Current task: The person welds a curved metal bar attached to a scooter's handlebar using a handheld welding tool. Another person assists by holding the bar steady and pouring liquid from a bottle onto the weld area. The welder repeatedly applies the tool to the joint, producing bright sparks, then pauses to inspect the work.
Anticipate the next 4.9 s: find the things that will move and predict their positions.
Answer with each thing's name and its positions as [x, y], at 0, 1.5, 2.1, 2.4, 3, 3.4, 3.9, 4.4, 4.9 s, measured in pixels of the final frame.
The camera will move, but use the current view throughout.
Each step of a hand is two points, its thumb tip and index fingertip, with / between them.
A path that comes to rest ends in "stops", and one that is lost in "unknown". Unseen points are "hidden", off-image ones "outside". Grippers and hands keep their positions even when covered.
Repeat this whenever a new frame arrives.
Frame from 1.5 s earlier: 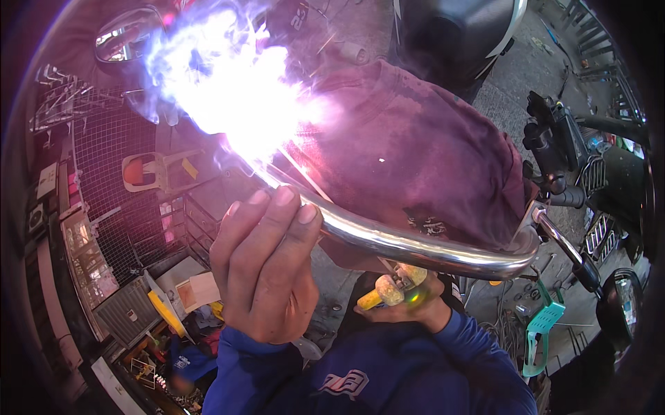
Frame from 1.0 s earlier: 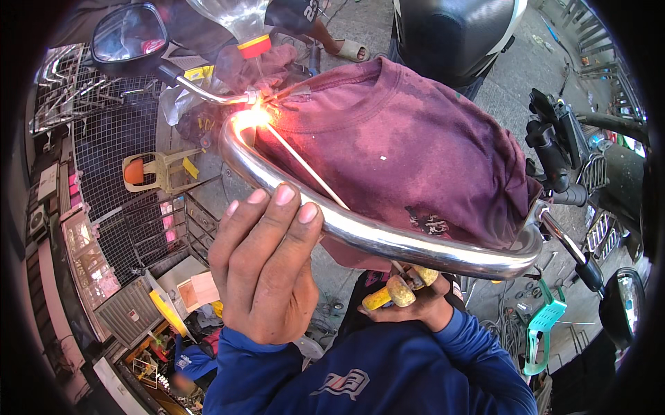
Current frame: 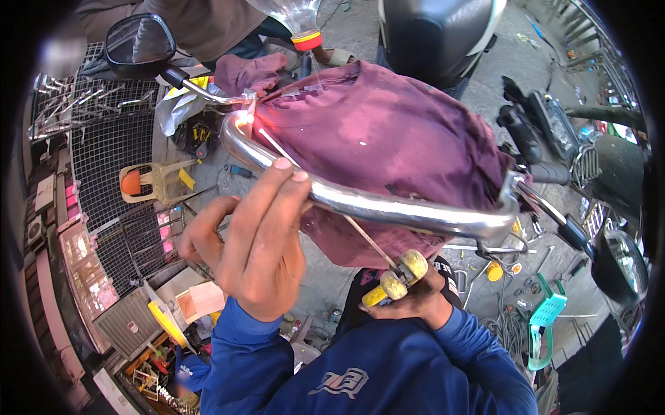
yellow welding electrode holder: [398, 280] [570, 408] [624, 228] [587, 132] [514, 101] [490, 125] [526, 158] [588, 152] [616, 151]
left hand: [300, 201]/[292, 177] [507, 320]/[512, 313] [575, 241]/[581, 222] [581, 164]/[573, 149] [530, 116]/[513, 109] [507, 118]/[493, 126] [529, 136]/[528, 146] [567, 140]/[560, 134] [599, 149]/[590, 150]

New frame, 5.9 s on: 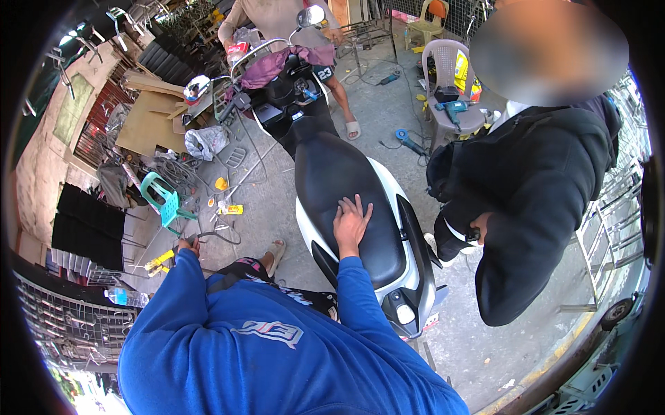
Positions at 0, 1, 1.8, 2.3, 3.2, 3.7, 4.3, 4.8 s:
yellow welding electrode holder: [162, 259] [171, 243] [194, 183] [176, 150] [209, 91] [233, 83] [239, 83] [220, 93]
left hand: [178, 237]/[184, 240] [188, 221]/[192, 224] [208, 181]/[212, 187] [187, 154]/[190, 159] [210, 105]/[212, 104] [221, 101]/[227, 95] [235, 94]/[242, 87] [242, 81]/[245, 80]
right hand: [341, 208]/[341, 203] [345, 211]/[346, 204] [365, 218]/[377, 214] [359, 217]/[382, 212] [227, 159]/[232, 173] [206, 91]/[221, 89] [232, 80]/[241, 86] [232, 82]/[226, 93]

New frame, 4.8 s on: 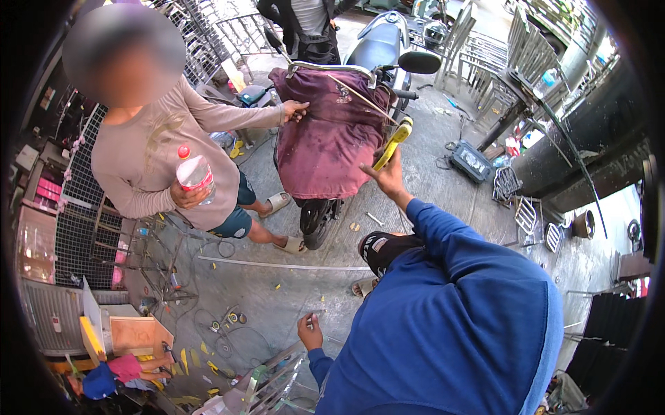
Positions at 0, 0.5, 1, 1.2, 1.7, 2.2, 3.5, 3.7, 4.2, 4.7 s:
yellow welding electrode holder: [393, 145] [424, 165] [408, 157] [400, 166] [395, 211] [393, 239] [397, 276] [389, 276] [355, 272] [371, 276]
left hand: [315, 315]/[311, 313] [321, 241]/[314, 232] [316, 191]/[312, 180] [308, 194]/[307, 184] [288, 200]/[290, 195] [292, 202]/[294, 197] [282, 239]/[287, 232] [296, 261]/[297, 258] [262, 242]/[259, 246] [226, 201]/[230, 196]
right hand: [361, 167]/[384, 151] [400, 182]/[418, 167] [371, 176]/[415, 157] [356, 181]/[413, 167] [365, 203]/[399, 209] [371, 223]/[396, 235] [373, 270]/[401, 283] [368, 265]/[396, 281] [327, 262]/[359, 276] [347, 267]/[376, 281]

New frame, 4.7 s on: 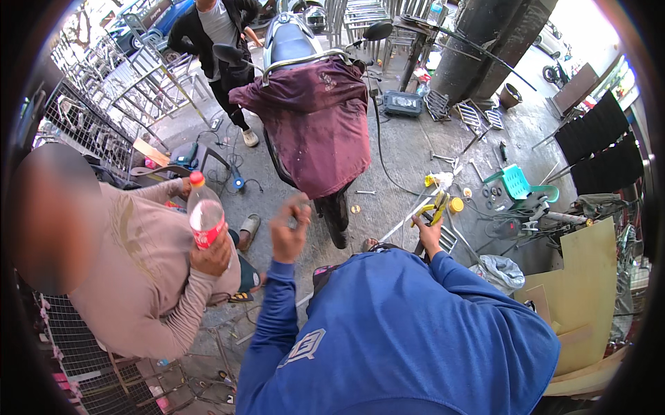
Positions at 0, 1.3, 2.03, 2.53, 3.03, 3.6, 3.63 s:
yellow welding electrode holder: [433, 210] [433, 197] [399, 241] [399, 247] [397, 245] [394, 251] [393, 251]
white-framed sunglasses: hidden [455, 238] [283, 260] [275, 274] [274, 273] [274, 281] [275, 280]
left hand: [304, 219]/[302, 213] [413, 287]/[403, 274] [307, 266]/[301, 264] [301, 269]/[294, 271] [298, 266]/[293, 268] [299, 272]/[293, 274] [299, 273]/[293, 275]
right hand: [414, 217]/[437, 211] [418, 209]/[437, 201] [381, 248]/[402, 243] [384, 260]/[404, 251] [382, 260]/[402, 249] [381, 265]/[403, 254] [381, 265]/[403, 254]

